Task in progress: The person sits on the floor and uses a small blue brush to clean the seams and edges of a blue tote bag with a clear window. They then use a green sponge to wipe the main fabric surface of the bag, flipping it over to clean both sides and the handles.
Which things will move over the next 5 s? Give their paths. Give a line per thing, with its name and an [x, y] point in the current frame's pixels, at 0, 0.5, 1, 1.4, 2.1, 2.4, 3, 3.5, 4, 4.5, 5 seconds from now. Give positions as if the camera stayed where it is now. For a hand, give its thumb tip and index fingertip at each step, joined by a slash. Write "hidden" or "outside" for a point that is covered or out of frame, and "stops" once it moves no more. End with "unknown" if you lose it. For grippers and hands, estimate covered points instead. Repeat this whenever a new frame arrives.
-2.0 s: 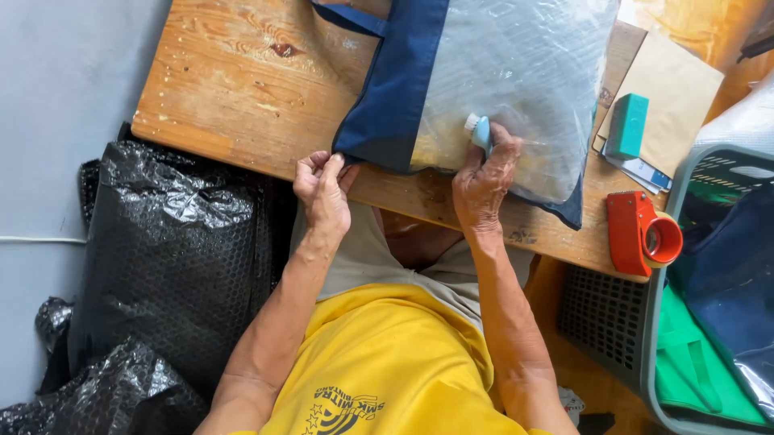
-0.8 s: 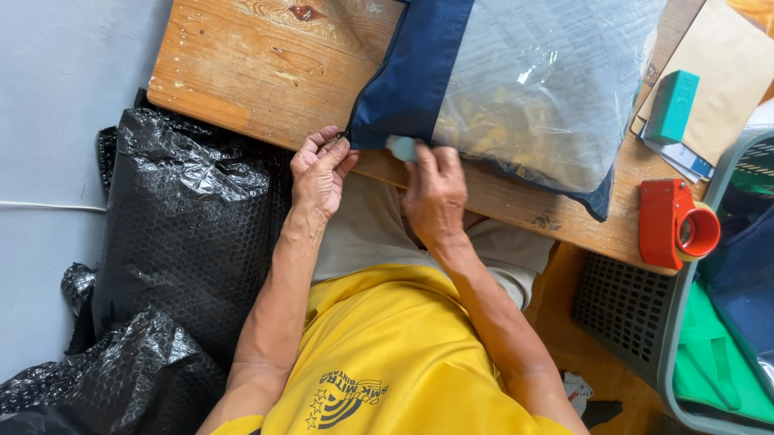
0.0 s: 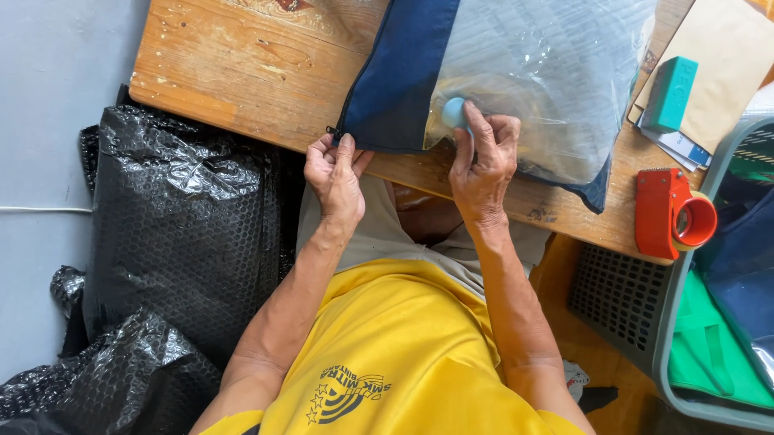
blue tote bag with clear window: [508, 75] [502, 79] [497, 86] [494, 89] [490, 92] [491, 90] [483, 91] stops
small light blue brush: [458, 116] [389, 145] [424, 152] [414, 155] [408, 157] [454, 171] [496, 153] [486, 172] [498, 176] stops
left hand: [344, 135]/[334, 138] [345, 137]/[347, 143] [355, 134]/[368, 144] [380, 140]/[385, 139] [376, 141]/[382, 139] [396, 146]/[401, 144] [431, 152]/[430, 146] [422, 155]/[427, 147] [453, 164]/[454, 163] [445, 161]/[454, 155] [478, 165]/[489, 172]
right hand: [461, 128]/[467, 103] [398, 159]/[396, 136] [433, 164]/[432, 145] [422, 167]/[424, 148] [417, 168]/[421, 152] [456, 182]/[465, 166] [496, 163]/[506, 149] [485, 182]/[496, 169] [498, 189]/[511, 174] [496, 189]/[508, 176] [498, 192]/[512, 181]

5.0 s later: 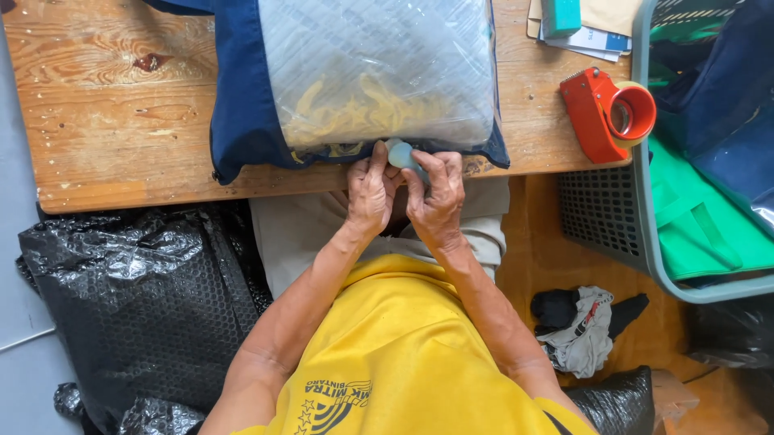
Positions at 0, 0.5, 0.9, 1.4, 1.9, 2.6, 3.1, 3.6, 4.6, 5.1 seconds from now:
blue tote bag with clear window: [357, 77] [359, 80] [356, 72] [354, 74] [354, 76] [348, 70] [267, 57] [297, 39] [377, 44] [378, 49]
small light blue brush: [403, 157] [438, 162] [459, 165] [478, 172] [510, 177] [513, 171] [527, 141] [553, 39] [364, 128] [503, 103]
left hand: [384, 147]/[400, 148] [381, 152]/[397, 163] [411, 152]/[424, 153] [413, 151]/[426, 166] [446, 150]/[463, 155] [436, 154]/[457, 163] [229, 207]/[239, 220] [223, 126]/[168, 110] [234, 87]/[242, 87] [225, 134]/[222, 140]
right hand: [406, 168]/[414, 152] [439, 171]/[448, 158] [457, 175]/[468, 165] [474, 181]/[488, 176] [506, 186]/[517, 187] [510, 183]/[517, 186] [531, 155]/[533, 156] [532, 50]/outside [321, 126]/[339, 143] [475, 105]/[518, 77]

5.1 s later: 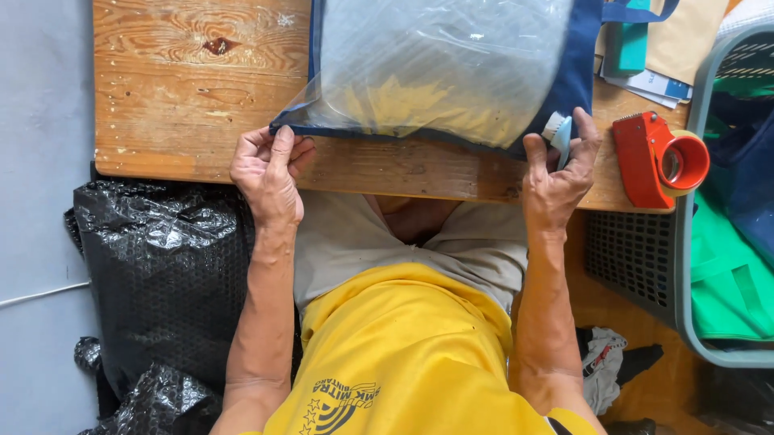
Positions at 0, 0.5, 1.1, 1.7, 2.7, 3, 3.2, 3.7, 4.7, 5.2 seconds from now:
blue tote bag with clear window: [447, 66] [449, 69] [449, 75] [443, 79] [445, 77] [445, 76] [444, 79] [446, 75] [444, 80] [441, 82]
small light blue brush: [561, 135] [481, 138] [331, 138] [305, 143] [377, 144] [406, 141] [379, 146] [435, 150] [468, 161] [456, 159]
left hand: [286, 127]/[281, 133] [270, 132]/[275, 137] [279, 140]/[286, 139] [284, 128]/[293, 134] [342, 124]/[338, 133] [342, 131]/[346, 139] [348, 132]/[357, 143] [338, 130]/[352, 138] [388, 135]/[400, 143] [426, 137]/[442, 149]
right hand: [531, 133]/[580, 112] [486, 154]/[501, 130] [343, 153]/[334, 135] [318, 158]/[313, 136] [380, 158]/[384, 137] [407, 153]/[411, 134] [380, 162]/[385, 143] [436, 165]/[445, 148] [466, 174]/[479, 160] [451, 172]/[464, 161]

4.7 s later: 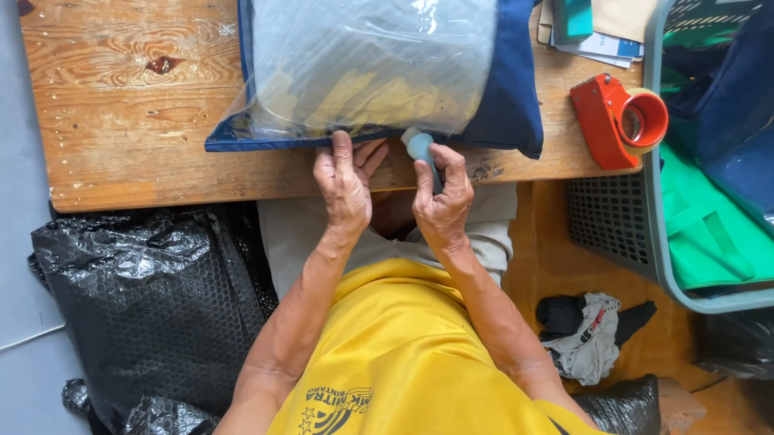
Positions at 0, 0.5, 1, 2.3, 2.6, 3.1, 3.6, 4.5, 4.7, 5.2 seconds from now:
blue tote bag with clear window: [387, 70] [385, 73] [384, 70] [375, 67] [386, 67] [382, 68] [389, 61] [348, 35] [343, 35] [347, 16]
small light blue brush: [422, 149] [410, 148] [447, 146] [487, 156] [532, 163] [528, 160] [556, 158] [559, 56] [555, 46] outside
left hand: [340, 133]/[354, 139] [379, 130]/[398, 139] [373, 135]/[390, 144] [462, 148]/[473, 153] [477, 135]/[495, 138] [499, 140]/[517, 146] [495, 139]/[508, 157] [233, 166]/[244, 177] [234, 168]/[244, 180] [323, 162]/[222, 101]
right hand: [422, 162]/[432, 146] [407, 162]/[418, 149] [444, 158]/[456, 149] [481, 166]/[495, 158] [524, 175]/[540, 171] [523, 171]/[538, 164] [554, 173]/[567, 168] [559, 79]/[560, 42] [576, 73]/[566, 62] outside

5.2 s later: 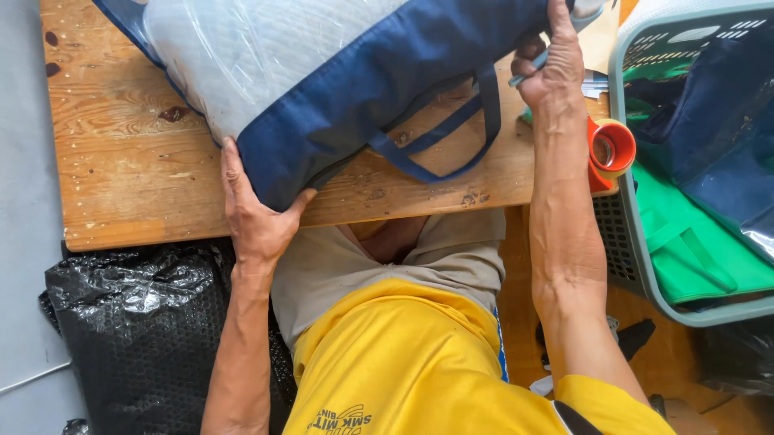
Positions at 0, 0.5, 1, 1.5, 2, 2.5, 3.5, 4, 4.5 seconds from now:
blue tote bag with clear window: [339, 66] [322, 83] [332, 74] [347, 50] hidden hidden [254, 103] [291, 114] [300, 101]
small light blue brush: [559, 42] [489, 42] [497, 26] [533, 59] [537, 24] [464, 69] [539, 75] [513, 160] [598, 9]
left hand: [319, 193]/[228, 142] [359, 203]/[273, 134] [366, 220]/[304, 147] [238, 118]/[221, 109] unknown
right hand: outside/[552, 19] [456, 20]/[444, 30] [462, 19]/[466, 41] [508, 52]/[493, 61] [527, 6]/outside [460, 79]/[452, 74] [524, 72]/[532, 52] [521, 163]/[517, 127] [598, 22]/[597, 20]

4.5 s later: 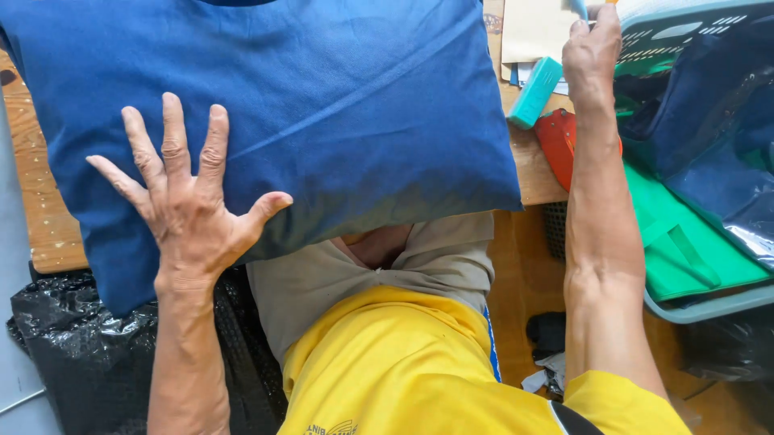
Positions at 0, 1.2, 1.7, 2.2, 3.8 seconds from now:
blue tote bag with clear window: [272, 121] [266, 106] [259, 119] [255, 119] [263, 127]
small light blue brush: [580, 10] [558, 58] stops
green rectangular sponge block: [535, 92] [448, 24] [382, 87] stops
left hand: [290, 196]/[215, 106] [276, 29]/outside [306, 109]/[216, 31] [310, 109]/[219, 33] [311, 115]/[225, 43]
right hand: [581, 24]/[579, 21] [446, 36]/outside outside outside unknown

